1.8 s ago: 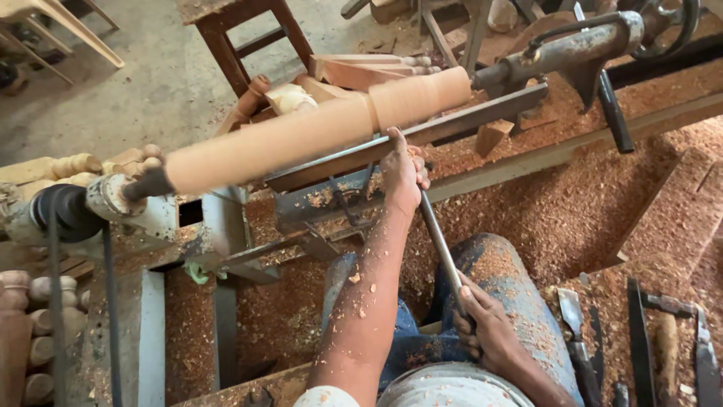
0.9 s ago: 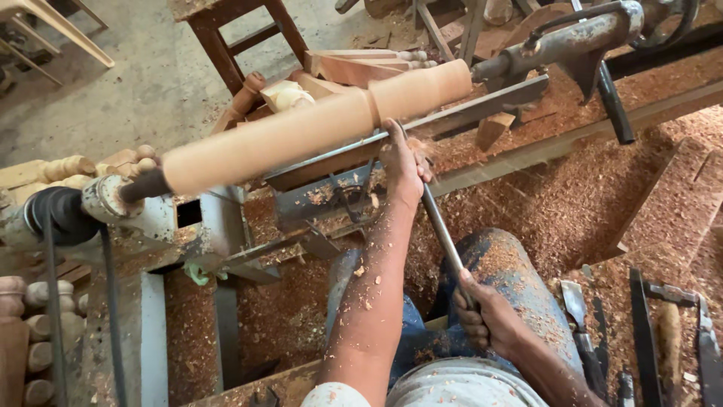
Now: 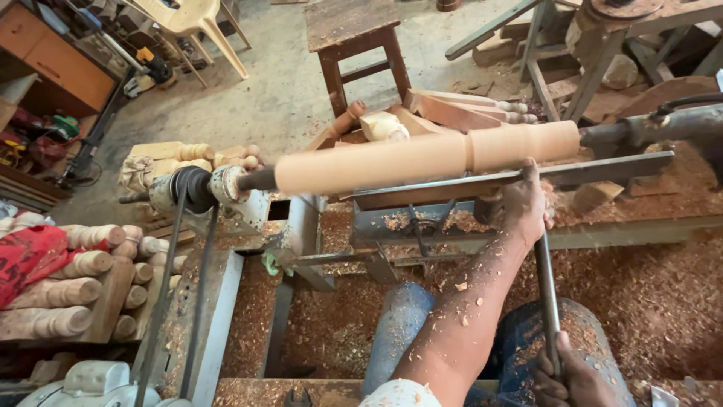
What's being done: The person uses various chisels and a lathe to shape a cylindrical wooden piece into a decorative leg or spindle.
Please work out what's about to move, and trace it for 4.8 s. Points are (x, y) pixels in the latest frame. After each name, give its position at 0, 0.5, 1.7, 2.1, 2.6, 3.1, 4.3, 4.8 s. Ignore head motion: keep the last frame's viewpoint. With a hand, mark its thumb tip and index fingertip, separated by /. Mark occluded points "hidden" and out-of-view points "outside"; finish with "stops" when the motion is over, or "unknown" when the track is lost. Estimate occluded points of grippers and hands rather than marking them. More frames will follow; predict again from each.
long round steel gouge: (546, 283) (550, 296) (546, 295) (556, 295) (543, 294) (545, 293) (551, 286) (562, 287)
left hand: (531, 158)/(548, 191) (528, 170)/(538, 205) (539, 163)/(546, 196) (543, 168)/(555, 199) (521, 169)/(532, 199) (534, 167)/(536, 200) (526, 164)/(538, 194) (544, 162)/(555, 190)
right hand: (562, 331)/(550, 370) (564, 347)/(561, 387) (563, 336)/(553, 373) (572, 339)/(561, 376) (561, 338)/(557, 378) (561, 336)/(553, 375) (573, 335)/(569, 372) (585, 333)/(580, 372)

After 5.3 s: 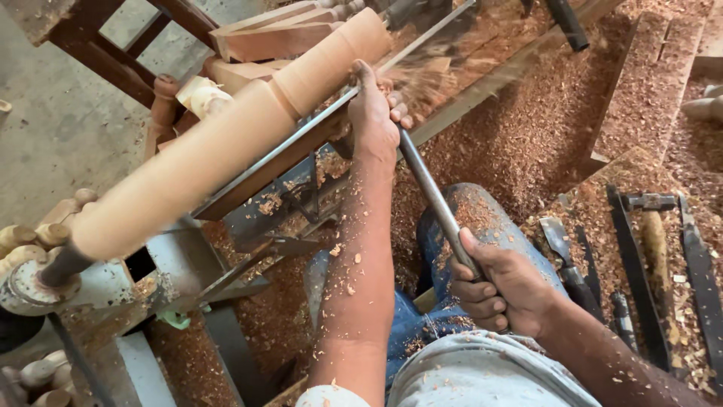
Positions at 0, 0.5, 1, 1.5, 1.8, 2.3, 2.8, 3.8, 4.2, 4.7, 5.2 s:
long round steel gouge: (428, 189) (453, 182) (436, 187) (412, 200) (400, 205) (381, 221) (359, 241) (357, 258) (359, 248) (386, 234) (369, 237)
left hand: (353, 57)/(384, 84) (374, 44)/(407, 70) (356, 53)/(391, 75) (328, 70)/(367, 94) (316, 74)/(353, 98) (297, 95)/(332, 113) (290, 100)/(323, 122) (299, 103)/(325, 130) (308, 101)/(335, 124) (318, 87)/(345, 110) (300, 99)/(329, 122)
right hand: (469, 231)/(476, 275) (491, 218)/(497, 263) (475, 227)/(480, 274) (453, 242)/(460, 289) (439, 247)/(445, 295) (416, 258)/(422, 305) (381, 280)/(379, 326) (372, 299)/(370, 349) (376, 288)/(376, 337) (408, 270)/(413, 319) (391, 277)/(397, 326)

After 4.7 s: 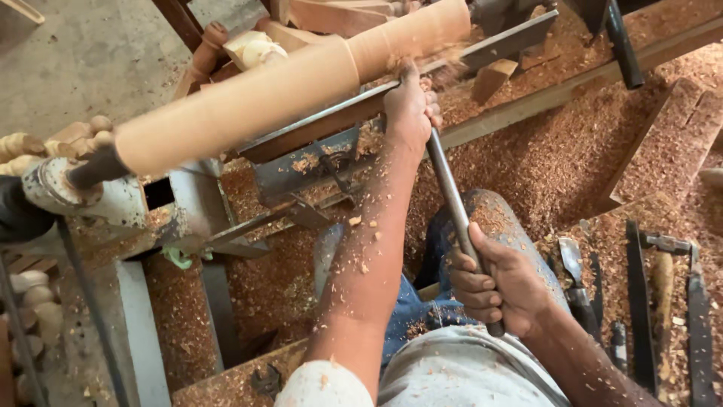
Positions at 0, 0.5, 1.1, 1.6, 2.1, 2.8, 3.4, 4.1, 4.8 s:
long round steel gouge: (451, 197) (432, 197) (424, 201) (447, 200) (419, 205) (415, 202) (468, 180) (525, 158) (564, 155)
left hand: (409, 56)/(426, 82) (389, 63)/(408, 91) (386, 59)/(404, 92) (415, 62)/(432, 88) (388, 66)/(408, 86) (371, 78)/(392, 96) (399, 68)/(419, 93) (415, 64)/(434, 89) (438, 52)/(456, 80)
right hand: (477, 225)/(478, 268) (463, 227)/(464, 271) (449, 227)/(449, 272) (473, 231)/(468, 270) (447, 232)/(442, 272) (434, 242)/(436, 278) (469, 230)/(464, 262) (496, 221)/(489, 251) (526, 216)/(522, 250)

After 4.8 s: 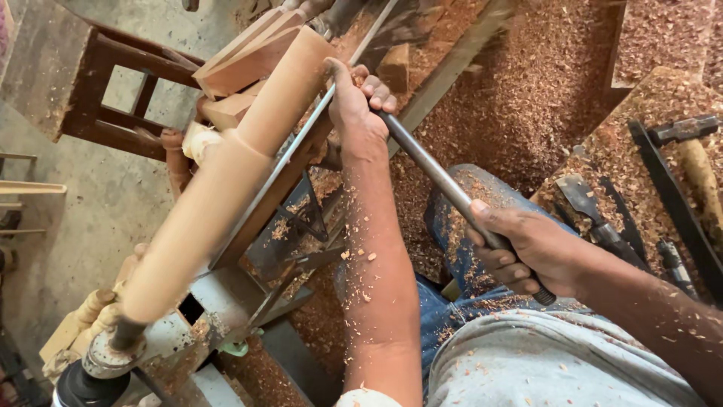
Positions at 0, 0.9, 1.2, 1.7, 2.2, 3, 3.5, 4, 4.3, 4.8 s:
long round steel gouge: (441, 179) (718, 151) outside hidden hidden (672, 225) stops
left hand: (326, 58)/(361, 73) (382, 20)/(367, 43) (369, 16)/(340, 25) (384, 274)/(376, 275) (350, 344)/(354, 342) (366, 313)/(365, 314) (394, 296)/(390, 301) (384, 310)/(380, 314) (370, 320)/(368, 325) (386, 290)/(383, 294)
right hand: (478, 205)/(487, 244) (716, 207)/(710, 230) outside unknown

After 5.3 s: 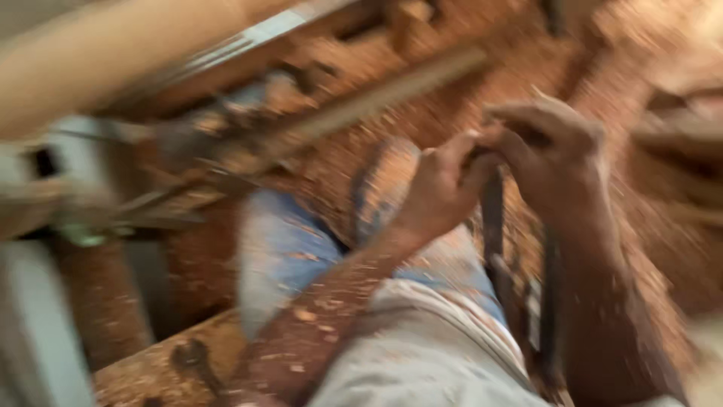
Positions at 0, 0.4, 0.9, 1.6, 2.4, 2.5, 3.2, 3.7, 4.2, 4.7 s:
flat dark pointed chisel: (514, 127) (376, 130) (341, 131) (349, 127) (349, 121) (350, 118) (377, 107) (356, 121) (388, 82) (369, 113)
left hand: (492, 162)/(490, 135) (347, 54)/(357, 72) (294, 32)/(334, 56) (285, 35)/(323, 56) (297, 25)/(327, 46) (297, 26)/(327, 45) (301, 29)/(335, 43) (308, 33)/(340, 52) (300, 36)/(343, 42) (319, 35)/(355, 56)
right hand: (506, 131)/(507, 111) (383, 159)/(384, 112) (322, 140)/(327, 100) (335, 138)/(340, 99) (335, 134)/(346, 95) (336, 130)/(345, 91) (371, 109)/(367, 77) (342, 124)/(346, 87) (387, 74)/(371, 60) (363, 114)/(367, 84)

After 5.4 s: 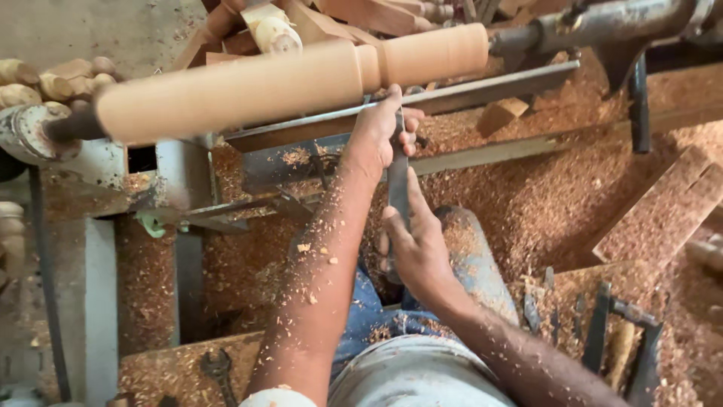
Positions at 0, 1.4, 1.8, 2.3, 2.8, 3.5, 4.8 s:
flat dark pointed chisel: (398, 187) (439, 166) (433, 167) (468, 167) (501, 162) (521, 149) (512, 156)
left hand: (391, 84)/(418, 114) (389, 72)/(416, 88) (382, 76)/(416, 101) (433, 83)/(465, 101) (478, 61)/(501, 92) (458, 59)/(491, 85) (463, 63)/(496, 90)
right hand: (389, 211)/(410, 165) (428, 186)/(430, 142) (430, 191)/(435, 147) (480, 201)/(484, 159) (507, 186)/(521, 149) (549, 163)/(543, 130) (539, 167)/(535, 135)

